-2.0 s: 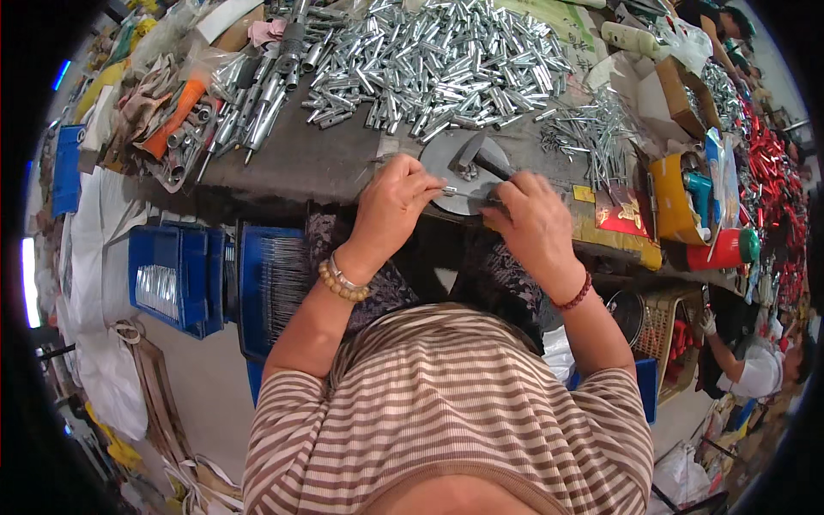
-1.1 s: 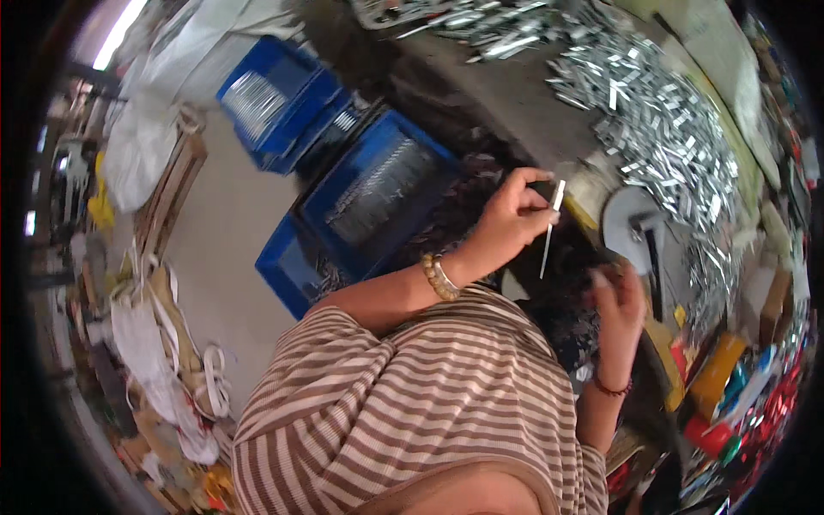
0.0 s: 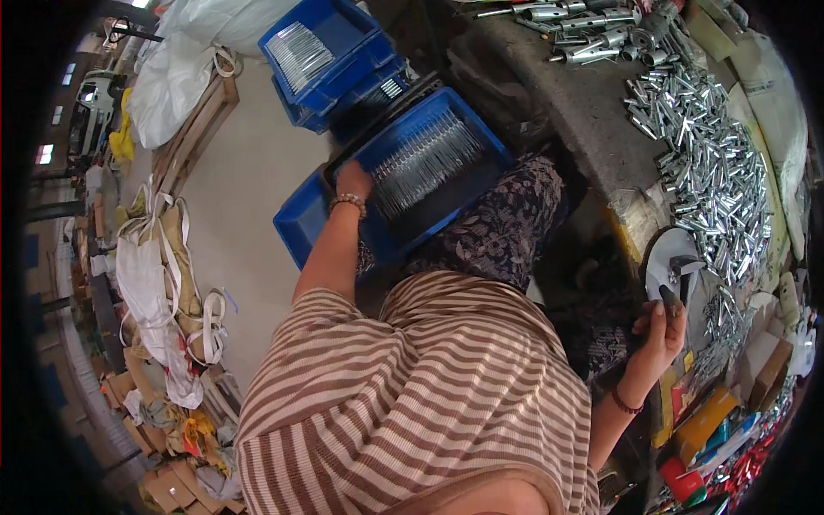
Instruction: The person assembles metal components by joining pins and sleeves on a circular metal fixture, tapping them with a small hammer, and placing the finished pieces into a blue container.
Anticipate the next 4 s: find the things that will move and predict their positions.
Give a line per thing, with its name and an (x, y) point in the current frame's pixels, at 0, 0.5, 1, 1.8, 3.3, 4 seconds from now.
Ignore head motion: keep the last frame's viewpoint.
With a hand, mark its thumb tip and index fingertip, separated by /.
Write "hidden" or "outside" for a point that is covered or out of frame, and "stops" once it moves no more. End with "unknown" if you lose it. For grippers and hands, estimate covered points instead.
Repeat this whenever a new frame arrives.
left hand: (365, 172)/(360, 169) (396, 121)/(393, 130) (672, 186)/(681, 158) (667, 190)/(678, 172) (641, 159)/(642, 142) (659, 175)/(657, 158)
right hand: (660, 305)/(661, 293) (647, 300)/(649, 290) (635, 294)/(632, 291) (637, 288)/(642, 277) (691, 360)/(695, 360) (695, 378)/(703, 375)

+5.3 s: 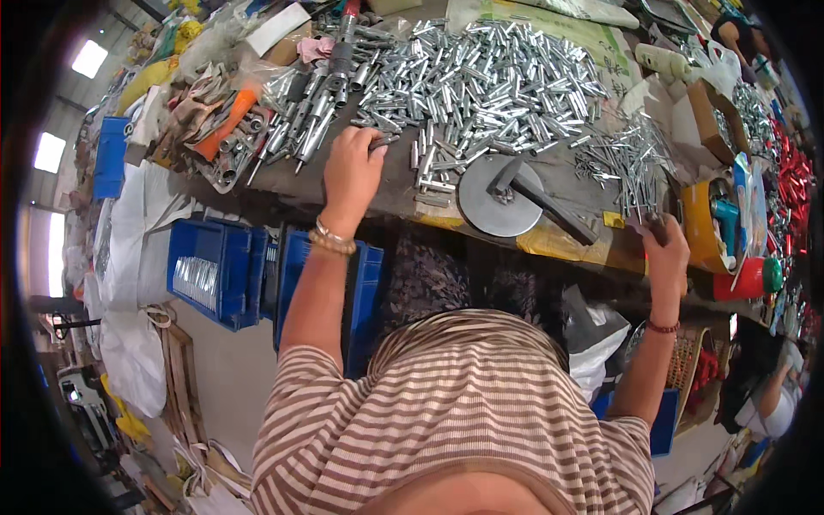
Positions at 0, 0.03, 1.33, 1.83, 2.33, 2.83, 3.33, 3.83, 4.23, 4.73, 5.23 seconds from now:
silver metal sleeve: (380, 143) (383, 141) (484, 214) (484, 209) (486, 211) (486, 213) (483, 216) (487, 215) stops
left hand: (382, 148)/(377, 139) (384, 149)/(378, 139) (482, 217)/(480, 209) (477, 214)/(477, 203) (479, 213)/(480, 204) stops
right hand: (648, 234)/(654, 220) (645, 233)/(651, 221) (526, 226)/(529, 219) (528, 225)/(530, 217) (526, 228)/(528, 219) (525, 228)/(522, 218) (578, 181)/(586, 171) (563, 190)/(566, 177) (502, 211)/(500, 184) (507, 214)/(504, 184) (553, 210)/(555, 187)

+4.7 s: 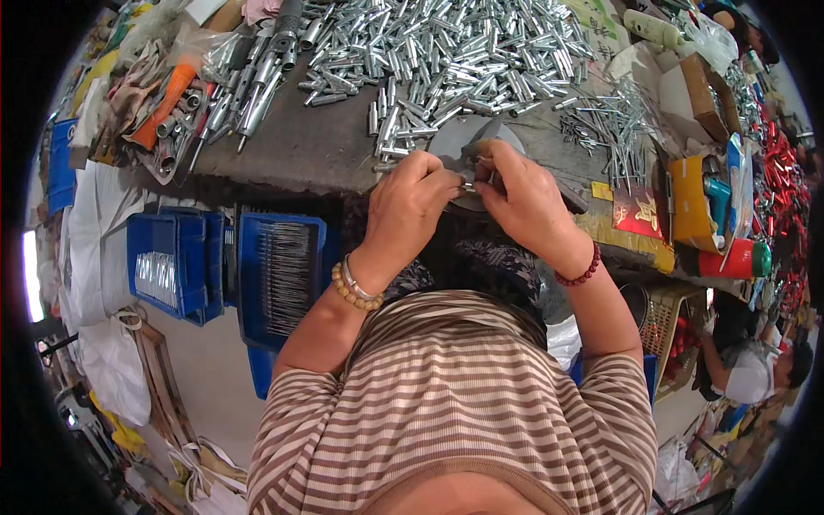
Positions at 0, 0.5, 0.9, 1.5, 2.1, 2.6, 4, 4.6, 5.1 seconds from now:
small dark hammer: (520, 164) (521, 162) (534, 198) (516, 168) stops
silver metal sleeve: (462, 187) (462, 186) (460, 187) (461, 189) (452, 199) (310, 222) (299, 271) (277, 235) (282, 215)
thin metal rod: (500, 191) (501, 191) (492, 191) (491, 199) (463, 240) (338, 249) (324, 276) (297, 239) (306, 217)
left hand: (448, 192)/(452, 180) (450, 191)/(452, 179) (449, 192)/(450, 182) (447, 194)/(455, 179) (452, 216)/(431, 175) (318, 235)/(304, 220) (303, 269)/(295, 271) (283, 231)/(274, 231) (283, 214)/(277, 213)
right hand: (483, 185)/(478, 151) (534, 180)/(537, 154) (540, 225)/(524, 202) (513, 214)/(514, 197) (466, 265)/(471, 248) (492, 205)/(489, 191) (505, 198)/(502, 184) (507, 205)/(503, 199) (507, 203)/(505, 187)

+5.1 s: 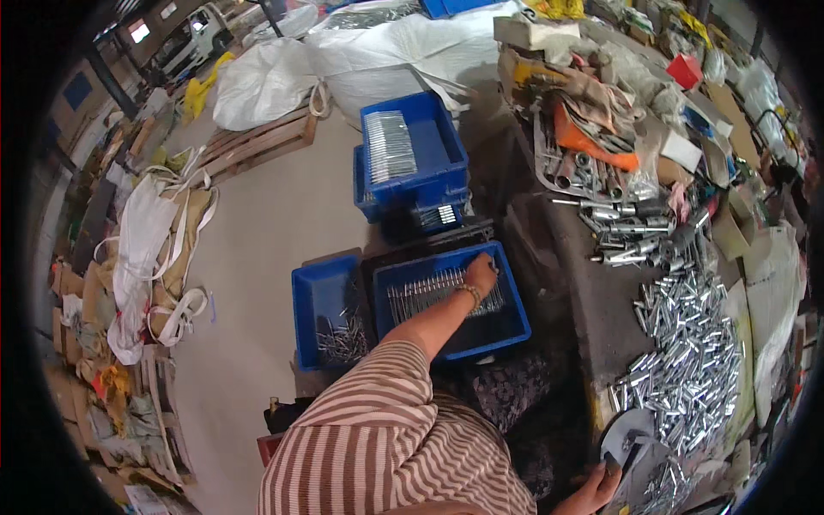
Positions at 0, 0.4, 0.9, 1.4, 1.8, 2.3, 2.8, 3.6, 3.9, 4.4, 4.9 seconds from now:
silver metal sleeve: hidden hidden hidden (608, 382) (611, 421) (608, 426) (607, 424) (607, 426) (607, 426) (608, 430) (614, 427)
thin metal rod: hidden hidden hidden hidden hidden (623, 466) (610, 450) (609, 443) (609, 453) (611, 454) hidden
left hand: (494, 267)/(491, 260) (496, 262)/(493, 255) (586, 350)/(589, 342) (599, 385)/(608, 380) (604, 420)/(611, 415) (604, 426)/(612, 420) (602, 423)/(612, 419) (603, 421)/(612, 422) (601, 423)/(611, 423) (602, 425)/(612, 425) (608, 424)/(614, 424)
right hand: (602, 464)/(609, 455) (601, 467)/(609, 457) (588, 460)/(589, 457) (603, 489)/(612, 489) (637, 502)/(650, 500) (617, 465)/(624, 462) (605, 465)/(614, 465) (611, 458)/(616, 458) (645, 475)/(650, 476) (631, 456)/(639, 457) (617, 442)/(625, 442)

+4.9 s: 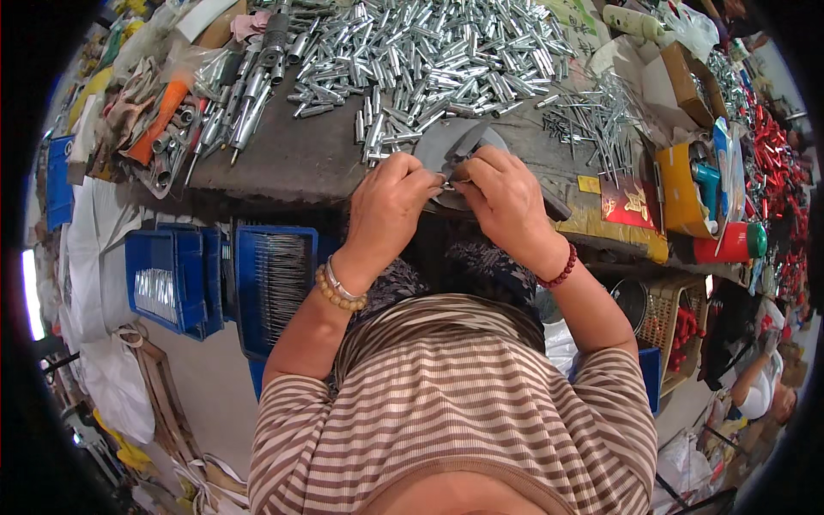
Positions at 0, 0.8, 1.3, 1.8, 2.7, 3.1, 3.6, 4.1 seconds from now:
small dark hammer: (507, 169) (507, 168) (503, 195) (504, 171) (508, 179) stops
silver metal sleeve: (442, 184) (431, 184) (441, 193) (442, 192) (417, 198) (286, 253) (275, 244) hidden
thin metal rod: hidden hidden (471, 196) (480, 195) (433, 240) (315, 266) (297, 252) hidden
left hand: (433, 191)/(434, 184) (423, 196)/(424, 190) (431, 198)/(433, 189) (430, 196)/(434, 185) (417, 221)/(391, 188) (294, 256)/(282, 252) (276, 238)/(268, 241) (276, 200)/(271, 194)
right hand: (464, 186)/(467, 178) (507, 181)/(504, 165) (511, 217)/(500, 194) (510, 189)/(507, 171) (451, 262)/(452, 240) (490, 212)/(489, 195) (497, 216)/(495, 201) (482, 222)/(479, 210)

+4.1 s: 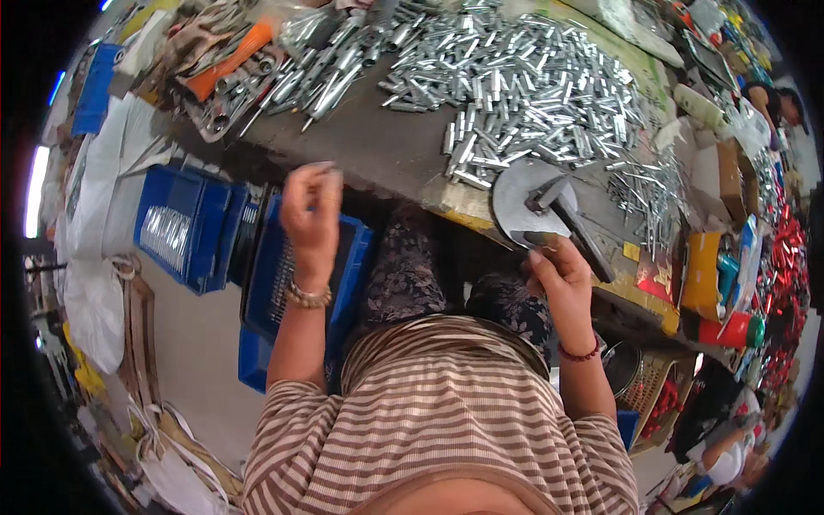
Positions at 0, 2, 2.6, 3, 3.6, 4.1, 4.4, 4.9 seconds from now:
left hand: (336, 178)/(332, 171) (487, 224)/(494, 211) (488, 223)/(495, 211) (489, 223)/(497, 212) (487, 223)/(496, 213) (487, 222)/(496, 214) (489, 221)/(494, 212) (496, 225)/(497, 218)
right hand: (533, 255)/(532, 243) (545, 243)/(551, 235) (545, 243)/(549, 237) (544, 247)/(544, 235) (622, 218)/(628, 216) (623, 211)/(626, 209) (588, 219)/(596, 211) (522, 231)/(533, 221)

